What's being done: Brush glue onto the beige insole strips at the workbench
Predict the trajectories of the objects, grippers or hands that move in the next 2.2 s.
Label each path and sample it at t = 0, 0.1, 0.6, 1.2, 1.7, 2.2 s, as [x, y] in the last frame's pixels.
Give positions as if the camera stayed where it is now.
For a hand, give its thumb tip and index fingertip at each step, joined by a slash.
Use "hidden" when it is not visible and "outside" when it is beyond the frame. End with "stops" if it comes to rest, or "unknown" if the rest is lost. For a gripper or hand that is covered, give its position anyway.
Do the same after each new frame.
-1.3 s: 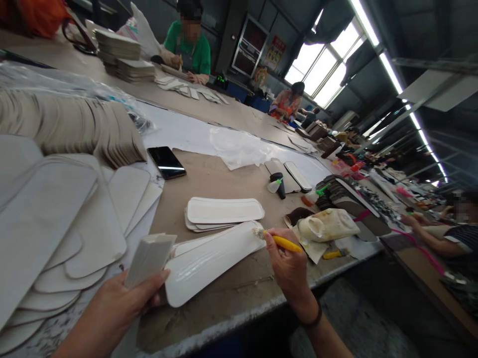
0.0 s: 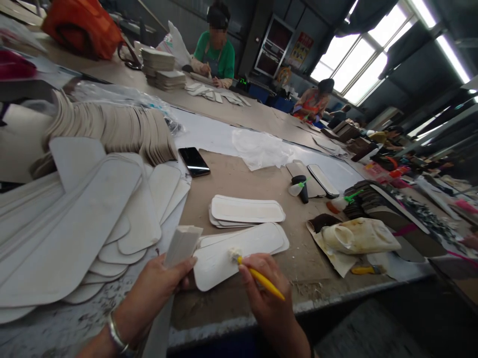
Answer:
yellow-handled glue brush: [256, 275] [256, 282] [307, 246] [245, 255] [237, 300] [244, 300]
bundle of narrow beige strips: [174, 271] [177, 269] [181, 252] [158, 297] [181, 321] [187, 318]
left hand: [201, 254]/[187, 273] [202, 254]/[187, 275] [202, 252]/[185, 276] [194, 272]/[194, 287] [224, 311]/[223, 310] [224, 300]/[218, 282]
right hand: [250, 266]/[242, 265] [239, 273]/[232, 273] [297, 237]/[294, 239] [233, 251]/[231, 263] [201, 292]/[214, 285] [215, 281]/[223, 276]

